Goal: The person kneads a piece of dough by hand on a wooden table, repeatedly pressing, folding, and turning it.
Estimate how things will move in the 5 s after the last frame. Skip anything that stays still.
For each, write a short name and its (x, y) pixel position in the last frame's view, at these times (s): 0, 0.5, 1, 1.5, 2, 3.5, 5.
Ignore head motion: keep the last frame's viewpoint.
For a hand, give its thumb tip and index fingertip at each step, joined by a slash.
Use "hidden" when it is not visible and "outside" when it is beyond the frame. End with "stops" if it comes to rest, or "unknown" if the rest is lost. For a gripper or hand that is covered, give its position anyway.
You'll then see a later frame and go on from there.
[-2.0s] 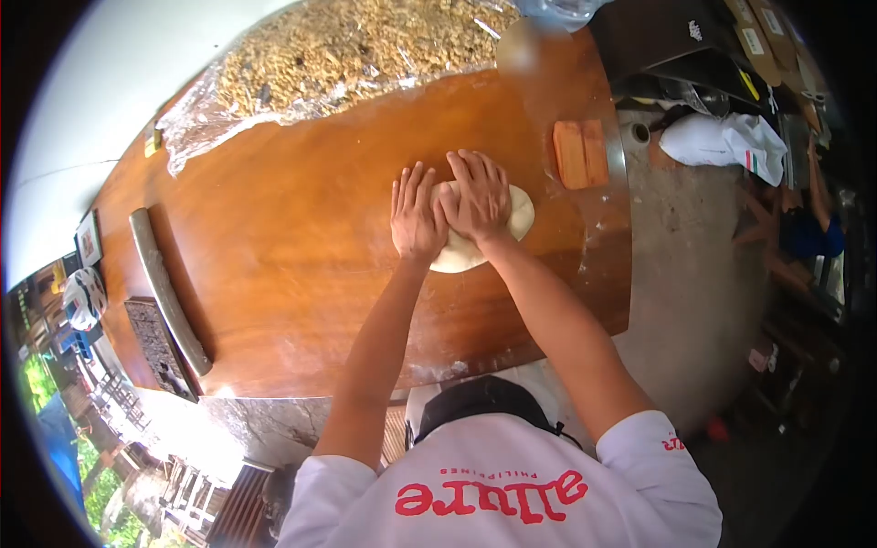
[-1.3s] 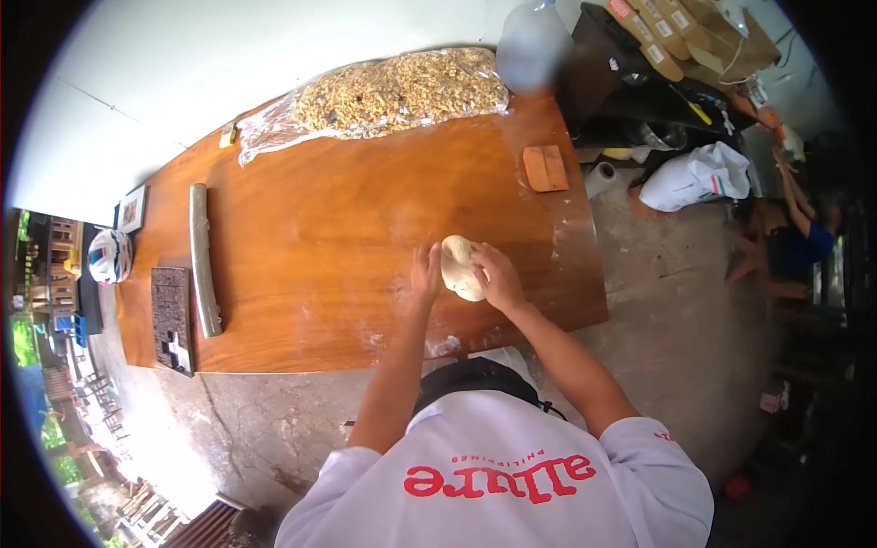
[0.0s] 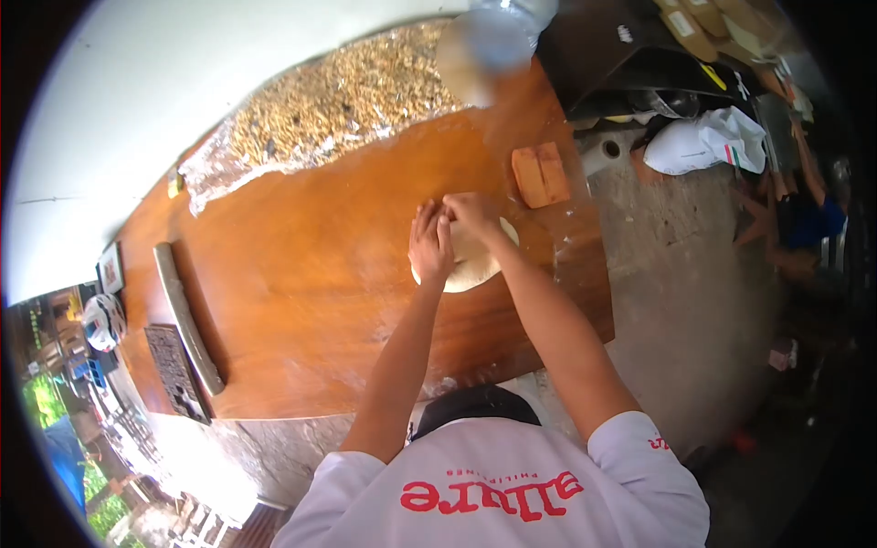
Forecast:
pale lump of dough: (466, 252) (446, 319) (448, 335) (455, 283) (454, 294) (441, 275) (427, 250)
left hand: (447, 218)/(443, 207) (436, 328)/(433, 328) (427, 293)/(435, 287) (437, 266)/(421, 244) (426, 295)/(425, 294) (411, 241)/(401, 225) (397, 203)/(378, 191)
right hand: (449, 197)/(457, 199) (432, 349)/(420, 329) (426, 301)/(435, 302) (433, 254)/(430, 232) (459, 253)/(457, 247) (415, 241)/(423, 229) (423, 198)/(426, 177)

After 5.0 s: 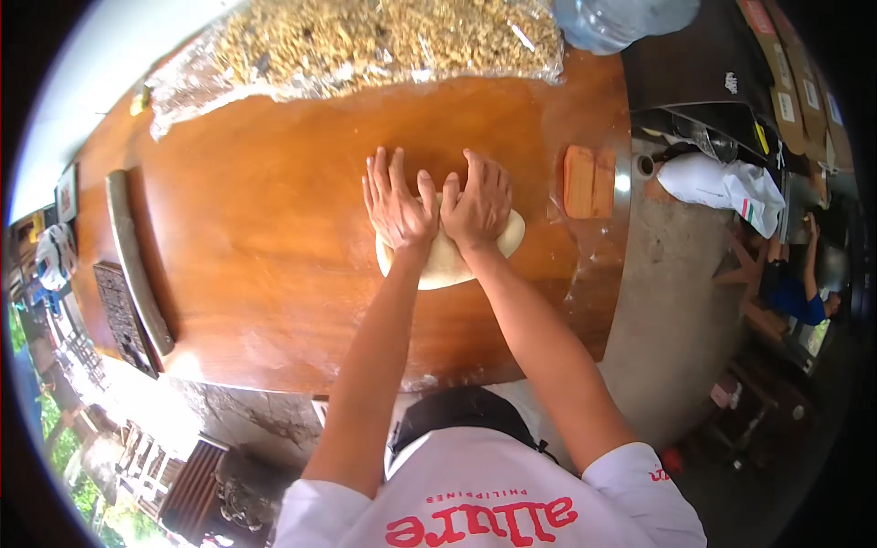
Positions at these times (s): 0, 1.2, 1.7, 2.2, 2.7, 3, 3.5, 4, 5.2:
pale lump of dough: (448, 242) (412, 299) (437, 338) (441, 241) (436, 282) (469, 360) hidden hidden (490, 279)
left hand: (422, 173)/(399, 150) (365, 283)/(363, 274) (427, 334)/(422, 302) (417, 187)/(405, 153) (429, 301)/(407, 279) (454, 389)/(449, 345) outside (307, 445)/(304, 432) (475, 265)/(460, 225)
right hand: (458, 176)/(468, 150) (406, 234)/(415, 215) (446, 328)/(455, 311) (451, 142)/(457, 137) (461, 259)/(478, 238) (497, 344)/(542, 296) unknown

